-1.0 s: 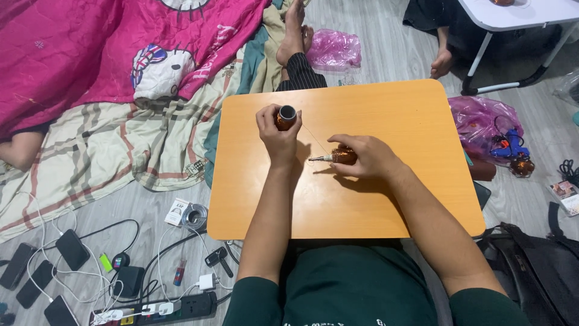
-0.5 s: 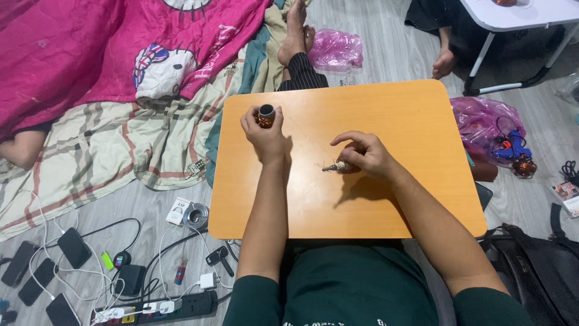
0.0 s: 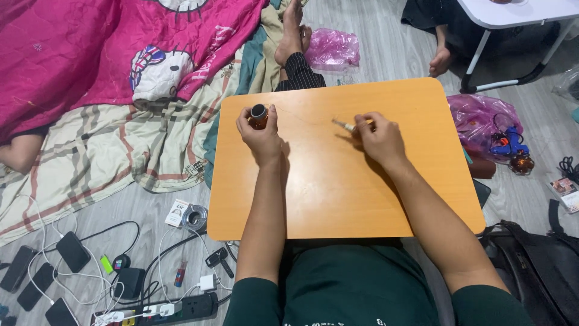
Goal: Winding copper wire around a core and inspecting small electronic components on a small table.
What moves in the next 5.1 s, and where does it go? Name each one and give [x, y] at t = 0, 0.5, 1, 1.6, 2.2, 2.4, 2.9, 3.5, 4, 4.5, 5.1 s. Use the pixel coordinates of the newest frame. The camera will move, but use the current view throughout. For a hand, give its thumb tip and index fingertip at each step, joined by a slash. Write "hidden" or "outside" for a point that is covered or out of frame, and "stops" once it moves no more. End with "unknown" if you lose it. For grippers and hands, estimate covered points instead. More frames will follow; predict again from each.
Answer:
copper wire spool with gray tube core: [259, 118] [273, 118] [275, 118] [268, 118] [267, 121] [269, 121] [269, 121] [268, 122] [275, 120] [276, 120] [270, 122]
copper-wound core with pointed metal shaft: [360, 133] [383, 122] [349, 159] [370, 126] [385, 120] [384, 121] [367, 160] [348, 160] [357, 138] [387, 119] [409, 118]
left hand: [274, 106]/[255, 110] [289, 110]/[269, 108] [291, 112]/[272, 109] [283, 108]/[268, 109] [273, 107]/[262, 112] [275, 108]/[264, 112] [280, 109]/[267, 112] [272, 107]/[258, 111] [269, 106]/[266, 105] [266, 109]/[266, 106] [264, 107]/[260, 113]
right hand: [355, 117]/[360, 121] [399, 95]/[384, 104] [339, 149]/[338, 152] [374, 107]/[372, 115] [403, 97]/[389, 104] [398, 98]/[387, 104] [350, 151]/[342, 153] [337, 152]/[342, 153] [352, 126]/[356, 129] [398, 102]/[396, 103] [414, 98]/[403, 97]

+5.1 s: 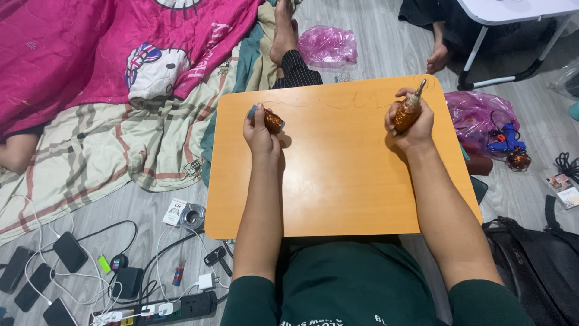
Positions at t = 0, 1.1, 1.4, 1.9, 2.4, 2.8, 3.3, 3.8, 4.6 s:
copper wire spool with gray tube core: [268, 120] [268, 119] [270, 119] [270, 120] [276, 120] [278, 120] [279, 120] [280, 120] [272, 120]
copper-wound core with pointed metal shaft: [406, 114] [359, 142] [363, 126] [366, 127] [374, 135] [376, 134] [379, 137] [393, 128] [382, 136]
left hand: [261, 104]/[257, 110] [262, 103]/[257, 109] [263, 103]/[258, 109] [265, 104]/[258, 108] [272, 103]/[265, 106] [274, 104]/[266, 105] [278, 104]/[269, 106] [277, 106]/[272, 106] [270, 105]/[265, 106]
right hand: [411, 94]/[401, 93] [349, 134]/[351, 132] [366, 112]/[364, 103] [388, 97]/[380, 86] [399, 93]/[389, 83] [405, 92]/[395, 80] [405, 82]/[394, 70] [429, 63]/[418, 50] [420, 88]/[417, 83]

